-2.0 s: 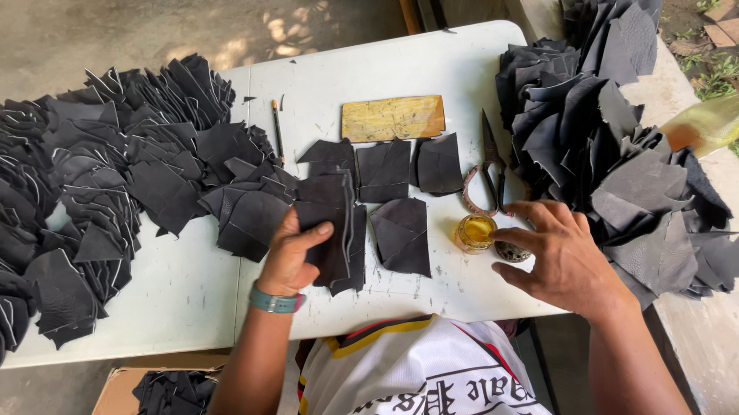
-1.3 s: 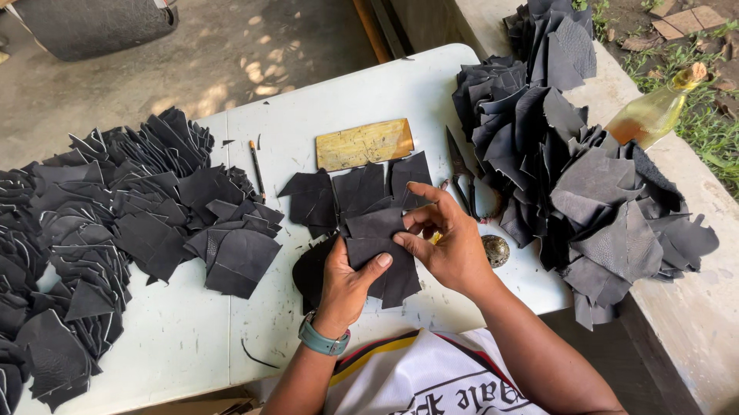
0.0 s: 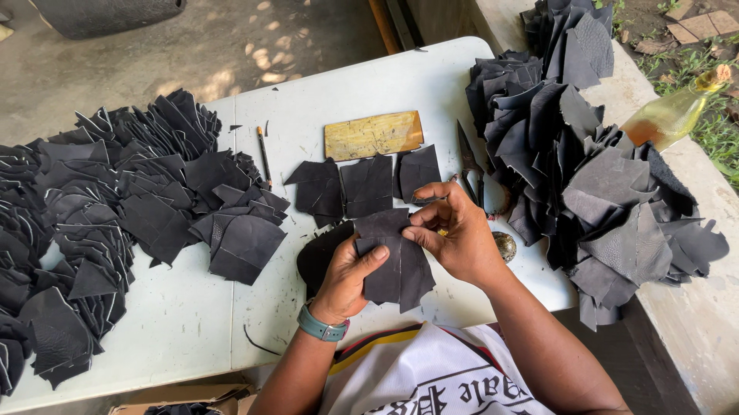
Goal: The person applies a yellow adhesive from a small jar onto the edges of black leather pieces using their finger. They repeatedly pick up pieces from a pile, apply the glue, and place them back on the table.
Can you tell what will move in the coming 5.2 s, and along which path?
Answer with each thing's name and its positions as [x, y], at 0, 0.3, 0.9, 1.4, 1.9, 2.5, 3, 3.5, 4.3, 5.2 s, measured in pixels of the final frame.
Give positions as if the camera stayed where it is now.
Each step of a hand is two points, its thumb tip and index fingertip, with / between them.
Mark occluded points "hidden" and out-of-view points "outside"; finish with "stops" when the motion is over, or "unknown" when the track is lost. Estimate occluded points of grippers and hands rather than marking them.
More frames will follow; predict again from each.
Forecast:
stack of black leather pieces: [390, 256] [387, 249] [377, 239] [374, 246] [373, 251] [382, 255] [379, 269] [372, 274] [386, 258] [386, 263]
left hand: [383, 249]/[393, 228] [387, 247]/[386, 220] [369, 249]/[345, 205] [351, 230]/[350, 220] [358, 238]/[334, 205] [380, 269]/[378, 231] [369, 282]/[378, 235] [362, 288]/[367, 244] [377, 270]/[380, 233] [376, 273]/[383, 235]
right hand: [407, 234]/[420, 197] [406, 240]/[426, 192] [405, 247]/[425, 191] [401, 256]/[414, 201] [395, 260]/[411, 200] [398, 259]/[418, 195] [413, 271]/[403, 220] [445, 261]/[438, 219] [478, 297]/[462, 258] [432, 295]/[419, 244]

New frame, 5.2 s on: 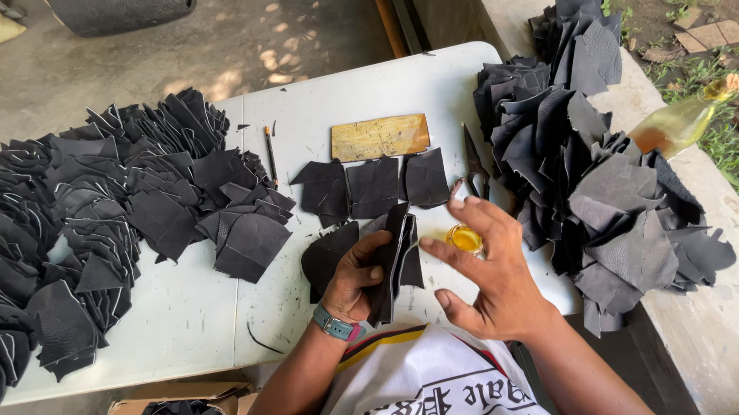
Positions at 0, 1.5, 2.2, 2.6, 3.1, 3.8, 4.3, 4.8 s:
stack of black leather pieces: [390, 262] [385, 259] [382, 258] [401, 258] [398, 256] [384, 244] [392, 256] [389, 247]
left hand: [380, 272]/[388, 234] [375, 272]/[379, 236] [375, 271]/[377, 235] [392, 272]/[395, 235] [390, 268]/[391, 232] [377, 254]/[376, 222] [383, 267]/[382, 235] [380, 255]/[376, 224]
right hand: [436, 295]/[425, 243] [447, 274]/[443, 237] [478, 285]/[473, 253] [464, 306]/[428, 248] [447, 316]/[418, 270] [446, 342]/[419, 303] [431, 268]/[424, 219] [435, 303]/[422, 269]

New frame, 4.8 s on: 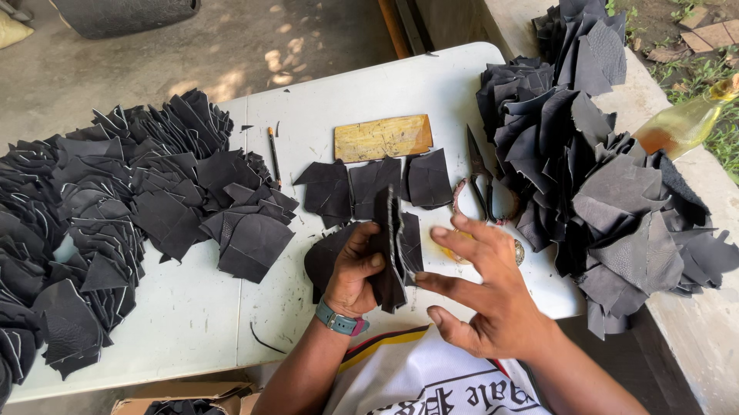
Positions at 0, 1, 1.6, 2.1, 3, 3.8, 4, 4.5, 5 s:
stack of black leather pieces: [390, 248] [380, 230] [386, 248] [378, 241] [399, 246] [392, 238] [393, 236] stops
left hand: [382, 257]/[378, 225] [375, 245]/[359, 239] [379, 264]/[367, 240] [370, 253]/[358, 231] [390, 258]/[378, 237] [387, 254]/[377, 230] [389, 251]/[378, 227] [380, 247]/[368, 225] [376, 248]/[366, 226]
right hand: [436, 305]/[423, 270] [425, 269]/[439, 212] [426, 293]/[410, 236] [416, 318]/[414, 275] [454, 284]/[449, 245] [441, 317]/[418, 273] stops

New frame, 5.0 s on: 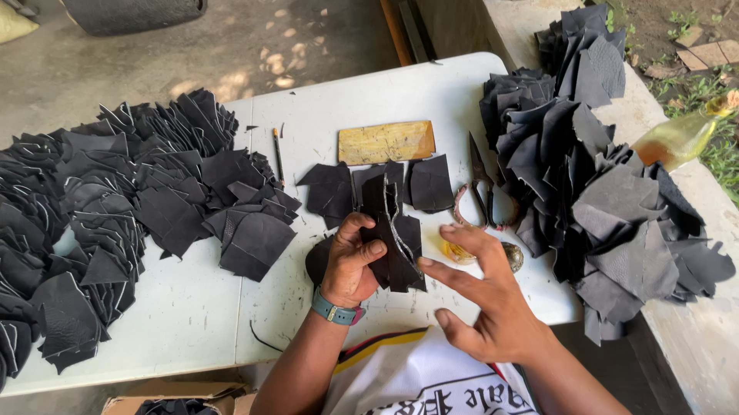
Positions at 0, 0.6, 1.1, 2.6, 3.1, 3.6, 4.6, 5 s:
stack of black leather pieces: [394, 234] [396, 268] [392, 263] [395, 270] [392, 268] [390, 255] [395, 257] [394, 260]
left hand: [381, 248]/[371, 226] [386, 271]/[387, 248] [384, 266]/[384, 243] [385, 275]/[385, 252] [380, 272]/[380, 249] [382, 261]/[379, 242] [388, 264]/[383, 245] [387, 264]/[382, 247]
right hand: [442, 319]/[426, 277] [437, 272]/[419, 227] [431, 304]/[401, 263] [428, 284]/[416, 231] [440, 278]/[430, 229] [428, 312]/[407, 275] [421, 323]/[415, 278] [419, 350]/[406, 295]

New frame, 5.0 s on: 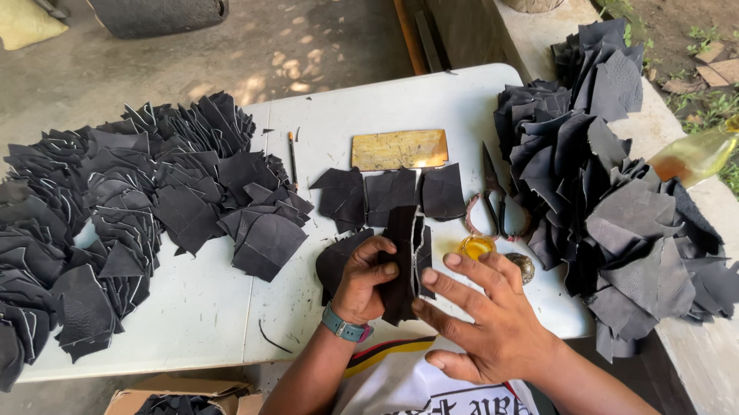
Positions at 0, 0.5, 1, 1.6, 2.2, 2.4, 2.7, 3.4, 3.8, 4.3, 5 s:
stack of black leather pieces: [403, 264] [395, 276] [394, 266] [292, 277] [286, 307] stops
rounded black leather pieces: [269, 246] [269, 246] [269, 246] [269, 246] [269, 246] [269, 246] [272, 238] [334, 230] [417, 226] [423, 213] [389, 230]
left hand: [396, 267]/[391, 251] [389, 279]/[386, 260] [384, 269]/[380, 252] [296, 279]/[293, 254] [285, 268]/[255, 235] [279, 246]/[245, 206] [276, 237]/[254, 219] [328, 221]/[316, 209] [394, 224]/[388, 196] [377, 221]/[383, 193] [363, 226]/[367, 210]
right hand: [426, 352]/[414, 297] [446, 276]/[432, 226] [438, 331]/[413, 291] [509, 286]/[512, 232] [487, 285]/[491, 234] [486, 284]/[492, 234] [478, 278]/[487, 228] [438, 264]/[450, 210] [445, 253]/[466, 203] [442, 269]/[466, 208] [441, 269]/[459, 206]

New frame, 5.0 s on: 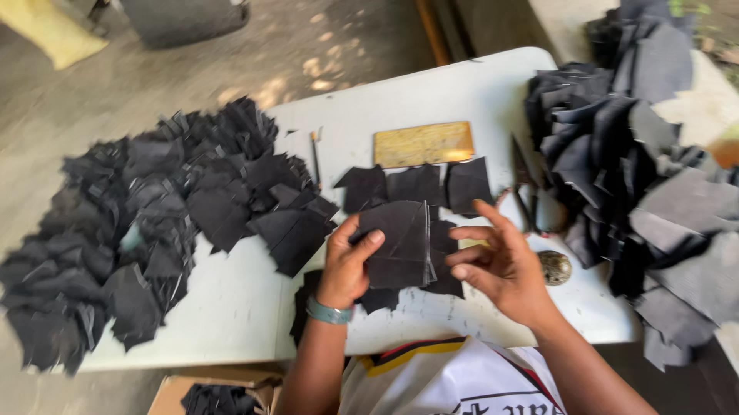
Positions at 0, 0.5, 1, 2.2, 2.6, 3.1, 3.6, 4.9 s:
rounded black leather pieces: [395, 243] [279, 250] [290, 262] [354, 246] [381, 233] [375, 240] [403, 266] [431, 272]
left hand: [379, 232]/[382, 215] [286, 246]/[257, 211] [290, 264]/[277, 257] [364, 250]/[352, 223] [387, 238]/[354, 209] [383, 238]/[348, 214] [408, 271]/[411, 258] [425, 273]/[429, 243]
right hand: [461, 273]/[477, 207] [464, 278]/[475, 216] [473, 280]/[487, 218] [428, 270]/[441, 212] [425, 273]/[453, 209] [427, 274]/[447, 213] [463, 272]/[468, 233] [503, 288]/[480, 240]

